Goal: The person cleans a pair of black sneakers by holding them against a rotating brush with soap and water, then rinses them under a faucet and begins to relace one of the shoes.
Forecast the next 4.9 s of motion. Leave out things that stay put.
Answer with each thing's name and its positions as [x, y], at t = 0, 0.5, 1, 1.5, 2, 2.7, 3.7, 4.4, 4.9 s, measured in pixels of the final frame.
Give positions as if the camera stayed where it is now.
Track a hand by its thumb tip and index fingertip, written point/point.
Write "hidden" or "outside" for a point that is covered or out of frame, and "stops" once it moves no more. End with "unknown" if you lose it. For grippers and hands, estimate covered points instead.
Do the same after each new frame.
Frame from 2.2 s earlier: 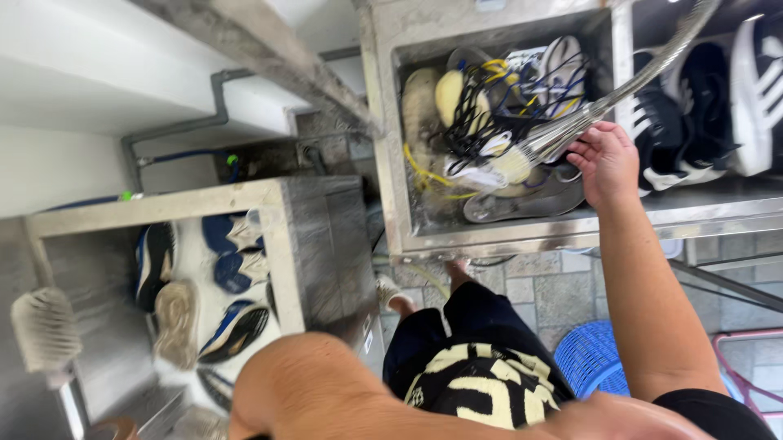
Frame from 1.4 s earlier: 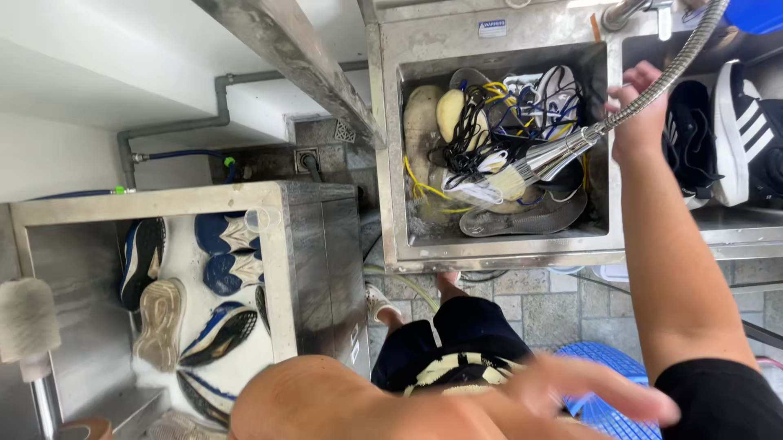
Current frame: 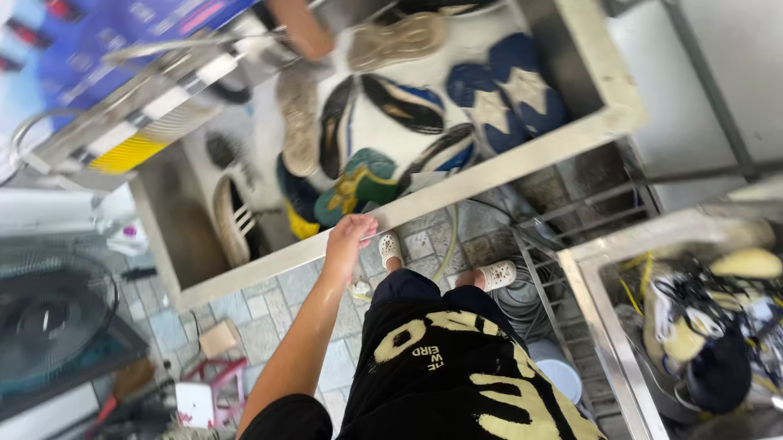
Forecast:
black sneaker with white stripes: [235, 221] [231, 216] [245, 207] [202, 190] [221, 204] [276, 209] [302, 224] [312, 221] [310, 218]
black shoelace: hidden hidden hidden hidden [242, 194] [289, 204] [283, 222] [271, 218] [301, 216]
left hand: [364, 223]/[369, 223] [242, 230]/[214, 224] [252, 214]/[228, 206] [217, 199]/[170, 180] [206, 205]/[234, 203] [290, 235]/[302, 223] [255, 222]/[252, 218] [217, 203]/[218, 197] [242, 203]/[240, 188]

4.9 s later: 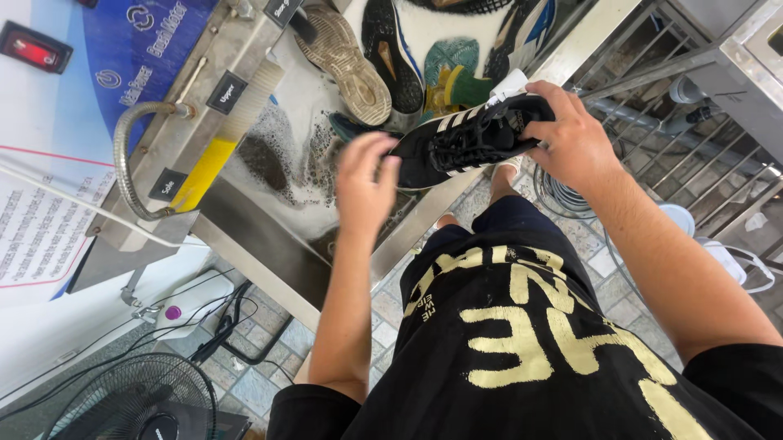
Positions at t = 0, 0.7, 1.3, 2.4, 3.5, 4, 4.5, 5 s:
black sneaker with white stripes: [467, 142] [467, 140] [487, 125] [475, 118] [487, 127] [494, 121] [479, 129] [489, 124]
black shoelace: [455, 147] [455, 140] [470, 131] [400, 160] [469, 120] [479, 135] [457, 139] [477, 130]
left hand: [396, 159]/[389, 140] [377, 138]/[362, 148] [478, 137]/[459, 149] [300, 178]/[282, 164] [417, 108]/[412, 93] [470, 145]/[468, 141] [407, 147]/[401, 133] [467, 150]/[469, 152]
right hand: [535, 155]/[526, 141] [535, 155]/[529, 140] [522, 158]/[532, 137] [533, 141]/[539, 123] [508, 144]/[527, 124] [503, 149]/[514, 126] [501, 149]/[515, 131] [501, 146]/[508, 127]

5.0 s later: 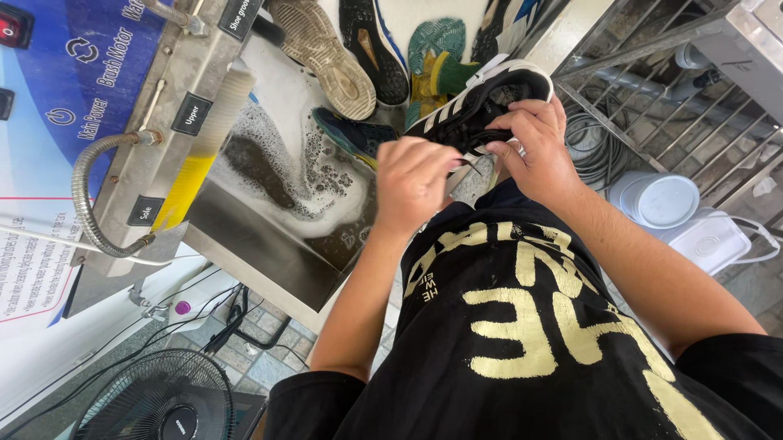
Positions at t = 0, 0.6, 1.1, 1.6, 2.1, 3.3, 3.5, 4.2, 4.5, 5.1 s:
black sneaker with white stripes: [475, 126] [479, 123] [475, 124] [474, 125] [466, 137] [450, 136] [455, 124] [443, 128] [444, 127] [433, 125]
black shoelace: [460, 138] [470, 135] [466, 128] [458, 136] [450, 157] [465, 136] [463, 131] [459, 122] [443, 142] [432, 134]
left hand: [450, 160]/[452, 161] [464, 132]/[471, 124] [460, 135]/[469, 127] [456, 160]/[448, 151] [443, 170]/[437, 161] [455, 147]/[446, 145] [467, 168]/[452, 169] [477, 134]/[460, 140] [428, 206]/[418, 210] [419, 188]/[412, 174]
right hand: [489, 148]/[495, 128] [486, 154]/[497, 133] [481, 151]/[494, 122] [485, 146]/[492, 121] [464, 167]/[475, 143] [481, 129]/[493, 122] [496, 109]/[505, 102] [485, 113]/[476, 99] [488, 108]/[484, 96] [472, 133]/[457, 120]

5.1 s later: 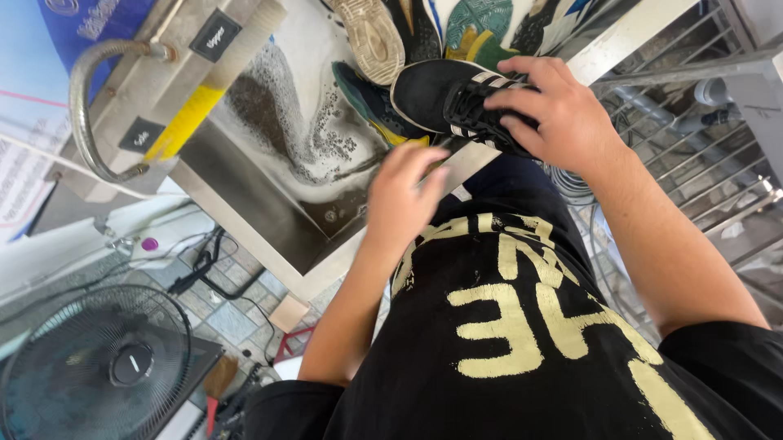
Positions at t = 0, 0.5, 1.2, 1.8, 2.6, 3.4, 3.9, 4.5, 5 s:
black sneaker with white stripes: [475, 108] [473, 103] [479, 115] [469, 117] [472, 119] [477, 126] [478, 129] [481, 124] [498, 145]
black shoelace: [471, 116] [488, 103] [511, 103] [481, 94] [481, 114] [484, 118] [492, 113] [501, 105] [490, 147]
left hand: [444, 171]/[440, 155] [523, 138]/[505, 123] [512, 109]/[508, 109] [473, 99]/[481, 91] [494, 135]/[479, 136] [488, 133]/[474, 113] [487, 123]/[492, 107] [486, 120]/[489, 107] [488, 141]/[474, 141]
right hand: [513, 125]/[502, 108] [528, 89]/[523, 83] [521, 107]/[528, 103] [491, 146]/[505, 135] [516, 118]/[512, 96] [507, 113]/[505, 105] [513, 112]/[506, 103] [517, 105]/[517, 91] [531, 119]/[520, 107]

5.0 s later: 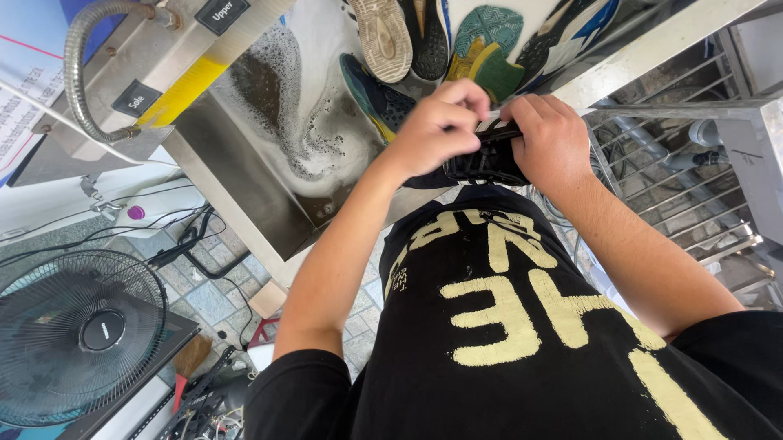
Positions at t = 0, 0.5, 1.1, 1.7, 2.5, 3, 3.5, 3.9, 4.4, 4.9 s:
black sneaker with white stripes: [487, 153] [492, 129] [500, 115] [492, 116] [493, 116] [491, 130] stops
black shoelace: [477, 153] [475, 131] [500, 119] [466, 142] [465, 148] [473, 137] [491, 121] [506, 114] [461, 115] [491, 122]
left hand: [476, 147]/[463, 145] [340, 104]/[310, 86] [497, 160]/[488, 168] [340, 205]/[347, 222] [332, 249]/[351, 258] [473, 154]/[467, 120] [496, 140]/[488, 133] [509, 143]/[496, 134] [437, 74]/[447, 72] [491, 116]/[488, 118]
right hand: [521, 131]/[511, 118] [519, 119]/[514, 105] [541, 93]/[534, 82] [535, 100]/[522, 90] [534, 97]/[525, 93] [494, 129]/[491, 124] [506, 119]/[511, 121] [520, 90]/[532, 91] [479, 139]/[489, 135] [505, 94]/[528, 84]

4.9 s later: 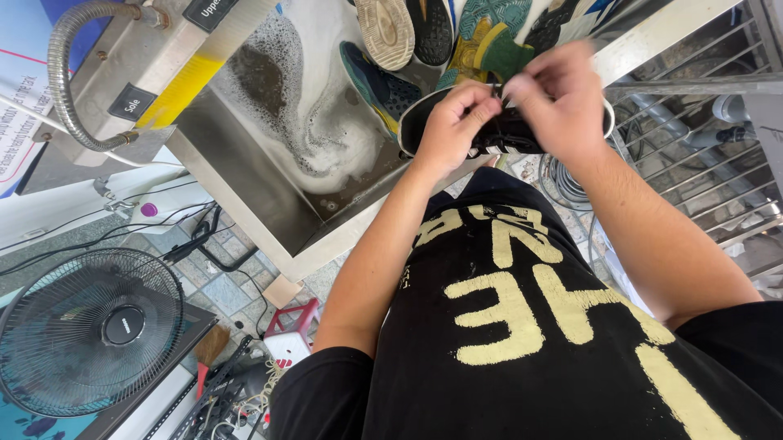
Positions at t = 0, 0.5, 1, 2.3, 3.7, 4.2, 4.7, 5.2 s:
black shoelace: [499, 110] [485, 123] [487, 116] [493, 120] [487, 104] [489, 106] [463, 123] [420, 149]
left hand: [499, 104]/[497, 105] [488, 148]/[484, 133] [486, 143]/[487, 138] [484, 122]/[490, 109] [484, 102]/[492, 102] [488, 134]/[476, 137] [389, 144]/[391, 173] [258, 216]/[268, 206]
right hand: [514, 80]/[538, 68] [509, 140]/[500, 131] [497, 166]/[500, 145] [499, 147]/[499, 144] [478, 141]/[492, 136] [520, 103]/[549, 78] [509, 102]/[524, 92] [506, 102]/[516, 85]

